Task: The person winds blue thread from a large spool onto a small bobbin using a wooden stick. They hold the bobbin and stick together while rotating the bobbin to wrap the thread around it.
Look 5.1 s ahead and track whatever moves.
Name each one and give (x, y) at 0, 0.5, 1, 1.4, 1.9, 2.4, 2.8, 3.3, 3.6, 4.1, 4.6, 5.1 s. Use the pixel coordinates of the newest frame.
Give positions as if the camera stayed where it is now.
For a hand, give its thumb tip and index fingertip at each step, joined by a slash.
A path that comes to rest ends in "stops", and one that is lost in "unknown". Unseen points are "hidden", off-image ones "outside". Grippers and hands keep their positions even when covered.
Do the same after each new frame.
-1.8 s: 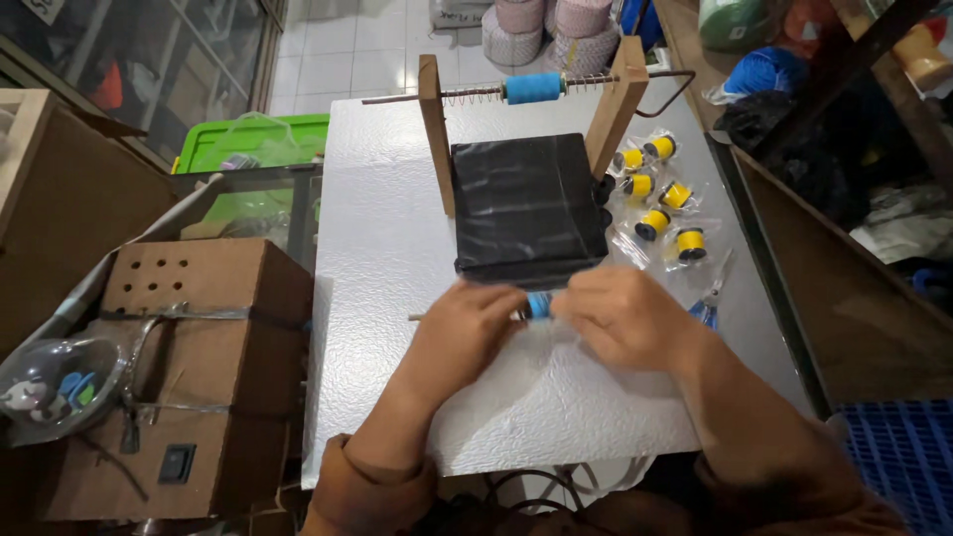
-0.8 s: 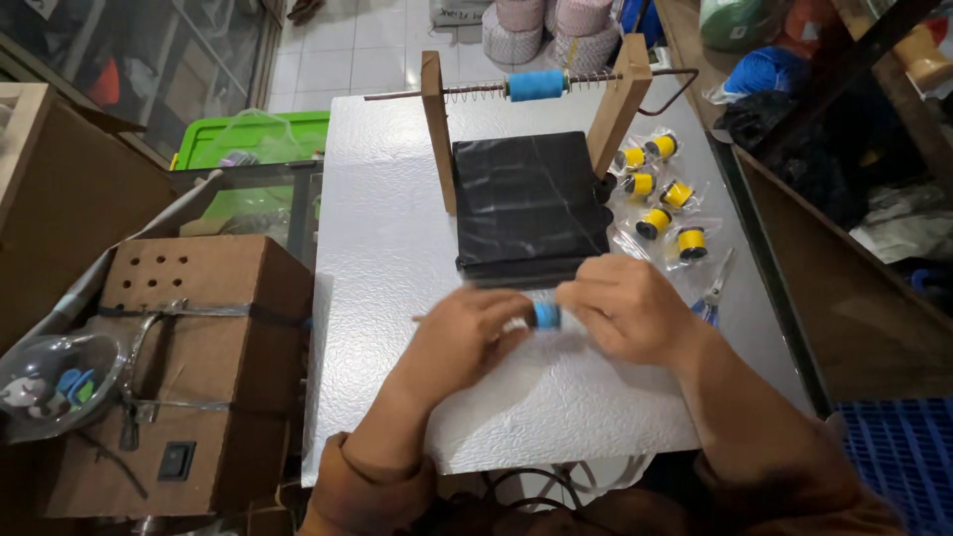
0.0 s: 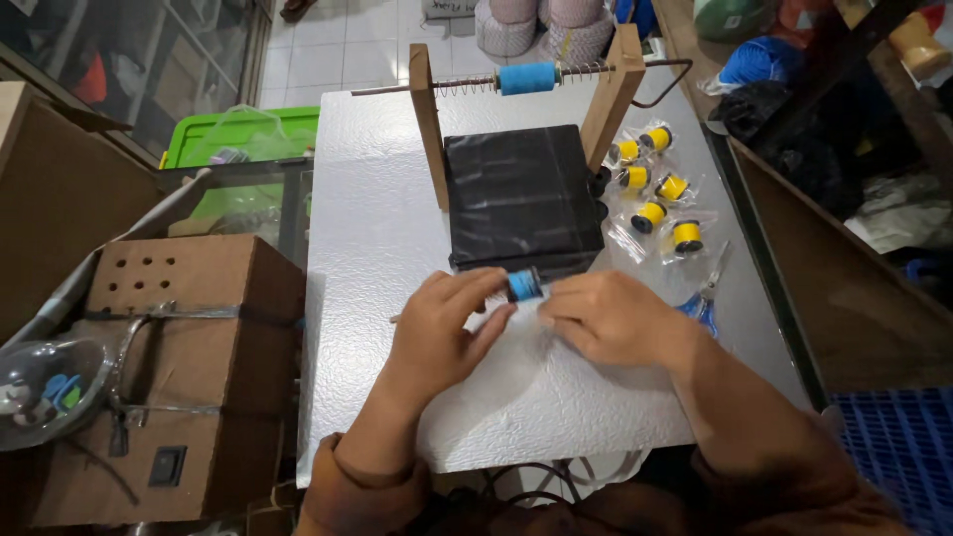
small blue thread bobbin on a stick: (523, 284) (516, 277) (524, 285) (530, 291) (524, 279) (534, 293) (551, 323) (559, 338) (529, 295) (533, 304) (533, 300) (528, 298)
left hand: (510, 309)/(513, 279) (508, 301)/(506, 271) (514, 307)/(516, 277) (517, 318)/(516, 283) (512, 302)/(512, 272) (523, 316)/(521, 285) (534, 336)/(539, 308) (541, 349)/(551, 324) (518, 312)/(526, 290) (518, 322)/(524, 299) (520, 319)/(527, 294) (513, 316)/(521, 291)
right hand: (547, 315)/(552, 328) (549, 319)/(553, 332) (550, 324)/(557, 339) (548, 305)/(562, 321) (545, 317)/(539, 326) (538, 319)/(543, 329) (555, 285)/(557, 294) (559, 276)/(553, 291) (551, 316)/(545, 330) (550, 325)/(554, 343) (555, 296)/(542, 309) (561, 290)/(550, 301)

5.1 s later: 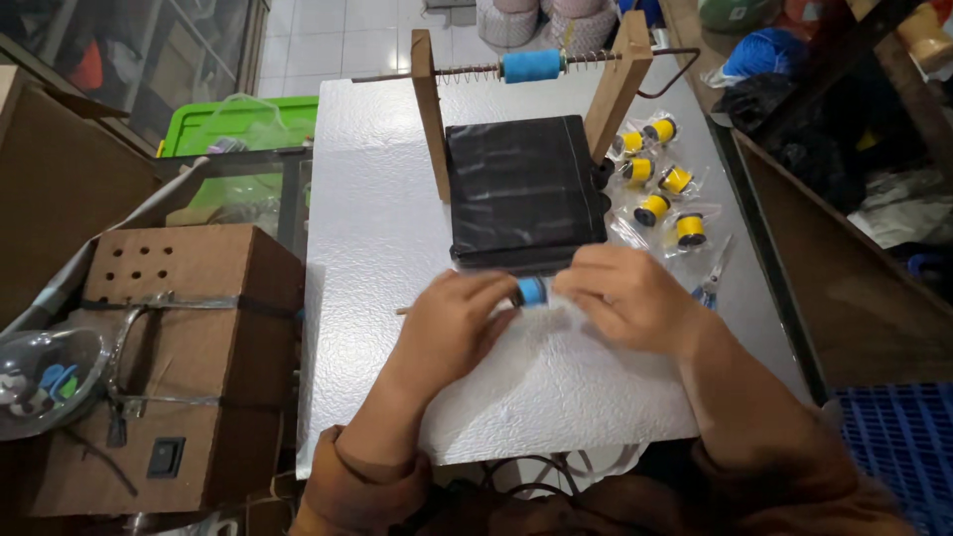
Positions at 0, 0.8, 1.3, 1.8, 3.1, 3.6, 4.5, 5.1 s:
small blue thread bobbin on a stick: (530, 292) (537, 286) (528, 276) (529, 277) (546, 300) (544, 296) (548, 310) (549, 306)
left hand: (515, 310)/(524, 285) (525, 311)/(527, 282) (517, 299)/(518, 272) (519, 302)/(520, 274) (533, 320)/(539, 292) (531, 318)/(534, 290) (532, 327)/(541, 299) (535, 326)/(539, 297)
right hand: (564, 285)/(553, 295) (559, 293)/(562, 307) (553, 304)/(556, 318) (558, 310)/(551, 321) (561, 286)/(547, 289) (559, 293)/(560, 303) (551, 284)/(544, 293) (558, 301)/(542, 310)

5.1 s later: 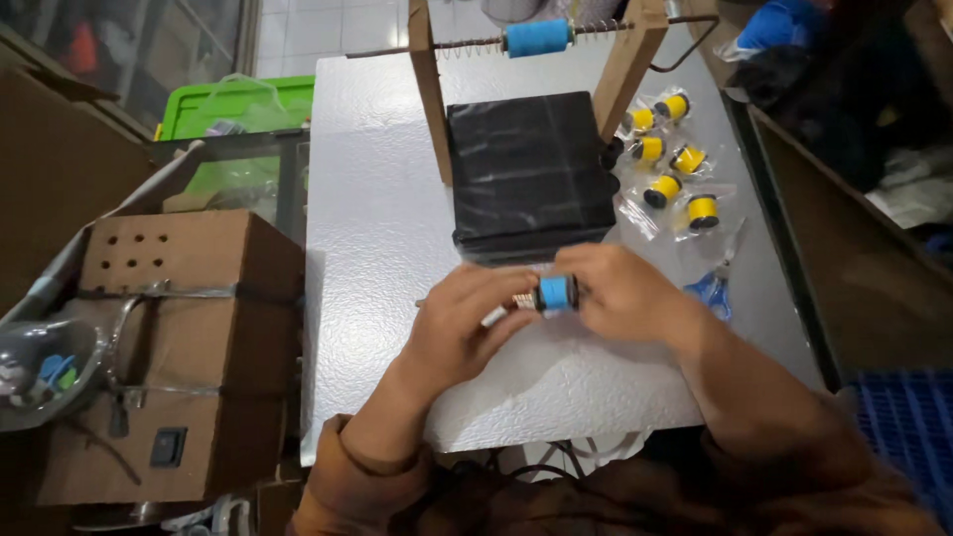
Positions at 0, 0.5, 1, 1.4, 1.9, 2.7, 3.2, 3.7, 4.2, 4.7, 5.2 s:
small blue thread bobbin on a stick: (554, 293) (564, 310) (536, 275) (545, 276) (563, 299) (534, 267) (545, 282) (566, 311) (560, 307) (550, 296) (530, 274)
left hand: (539, 314)/(543, 285) (542, 323)/(554, 301) (521, 292)/(530, 271) (531, 299)/(531, 273) (547, 314)/(553, 293) (519, 289)/(524, 265) (531, 302)/(532, 275) (547, 329)/(553, 303) (540, 321)/(548, 298) (534, 308)/(542, 293) (513, 292)/(524, 268)
right hand: (563, 287)/(546, 297) (563, 254)/(556, 262) (546, 305)/(547, 321) (546, 297)/(557, 300) (547, 272)/(545, 278) (543, 306)/(546, 312) (559, 283)/(565, 289) (557, 262)/(547, 272) (556, 265)/(548, 278) (558, 286)/(561, 305) (551, 304)/(551, 319)

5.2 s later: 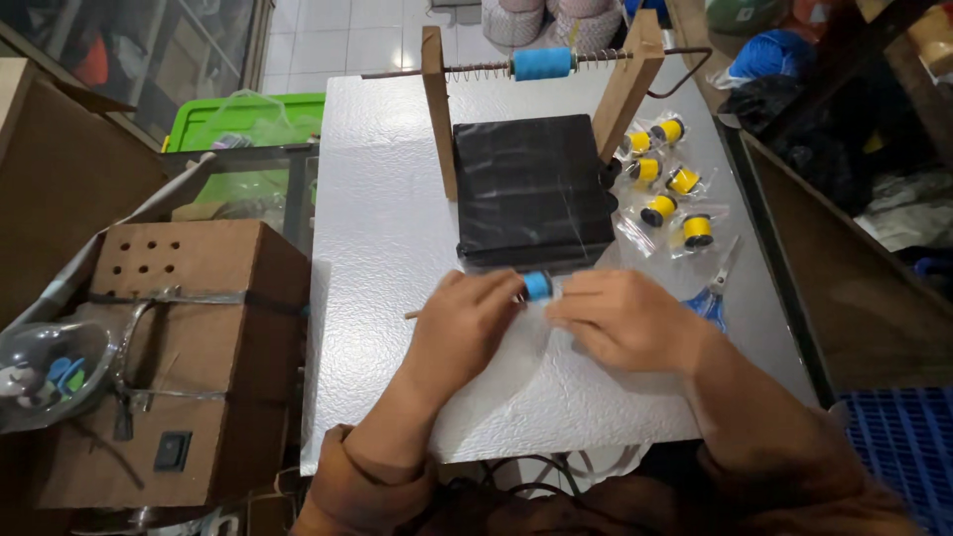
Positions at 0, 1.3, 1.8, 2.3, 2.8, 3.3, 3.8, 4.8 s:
small blue thread bobbin on a stick: (536, 286) (559, 316) (541, 285) (538, 281) (544, 289) (559, 316) (566, 332) (529, 274)
left hand: (519, 302)/(530, 279) (537, 330)/(551, 309) (531, 302)/(536, 282) (527, 301)/(531, 279) (533, 313)/(533, 286) (542, 333)/(549, 307) (546, 342)/(557, 324) (520, 299)/(514, 273)
right hand: (556, 315)/(556, 329) (563, 300)/(566, 312) (556, 327)/(565, 342) (544, 318)/(552, 329) (555, 304)/(555, 311) (565, 283)/(547, 301) (567, 275)/(553, 279) (547, 310)/(550, 325)

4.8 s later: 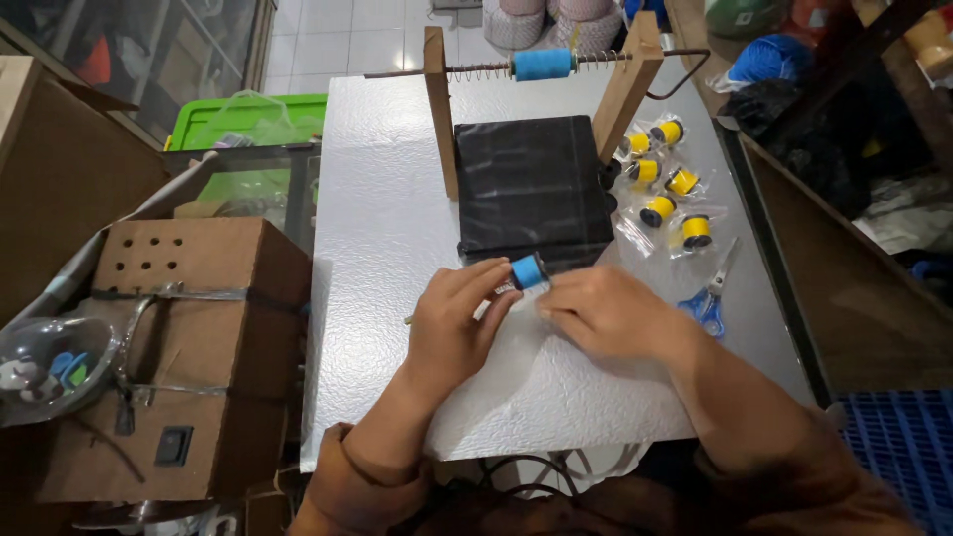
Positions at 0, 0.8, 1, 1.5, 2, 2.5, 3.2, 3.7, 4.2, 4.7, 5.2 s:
small blue thread bobbin on a stick: (527, 271) (542, 309) (556, 324) (540, 311) (514, 271) (524, 271) (525, 279) (522, 274) (529, 285) (540, 299) (553, 330)
left hand: (518, 296)/(512, 269) (526, 330)/(539, 309) (534, 338)/(542, 317) (522, 328)/(533, 310) (504, 293)/(505, 268) (516, 296)/(507, 268) (516, 302)/(518, 277) (513, 295)/(509, 271) (518, 308)/(519, 279) (525, 321)/(527, 292) (536, 342)/(542, 317)
right hand: (545, 307)/(548, 322) (551, 304)/(555, 317) (550, 287)/(550, 302) (552, 303)/(553, 316) (539, 318)/(544, 334) (538, 313)/(537, 324) (544, 317)/(551, 329) (540, 315)/(541, 328) (539, 312)/(540, 326) (552, 307)/(557, 317) (552, 285)/(543, 301)

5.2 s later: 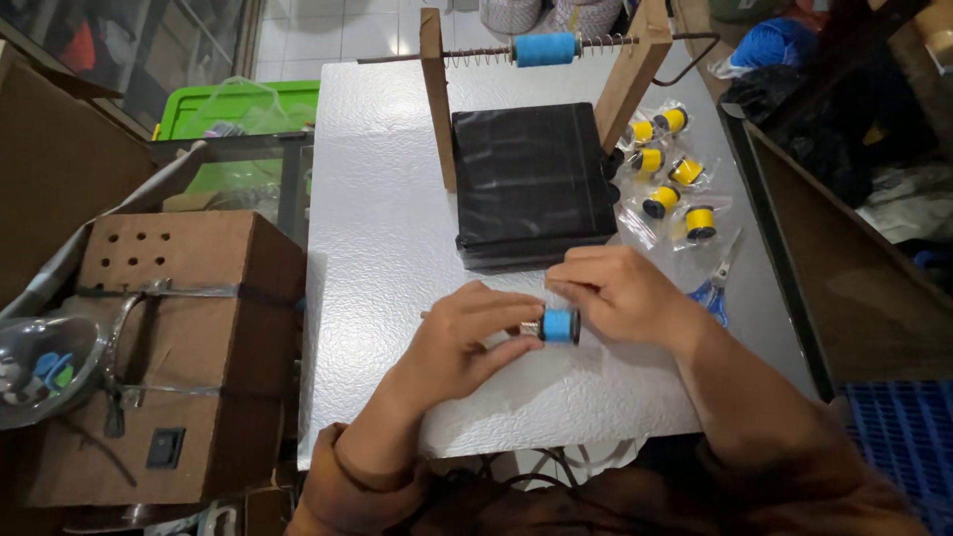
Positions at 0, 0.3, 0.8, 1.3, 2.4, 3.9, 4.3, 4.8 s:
small blue thread bobbin on a stick: (558, 326) (536, 287) (526, 275) (549, 303) (564, 329) (531, 277) (557, 319) (537, 299)
left hand: (540, 339)/(547, 313) (522, 305)/(530, 284) (515, 296)/(514, 275) (534, 326)/(536, 295) (545, 341)/(555, 321) (521, 304)/(518, 274) (539, 332)/(545, 308) (525, 314)/(534, 293)
right hand: (556, 280)/(546, 295) (548, 312)/(542, 321) (538, 316)/(541, 326) (561, 291)/(532, 292) (558, 279)/(543, 288) (539, 308)/(536, 318) (554, 276)/(536, 282) (553, 299)/(545, 308)

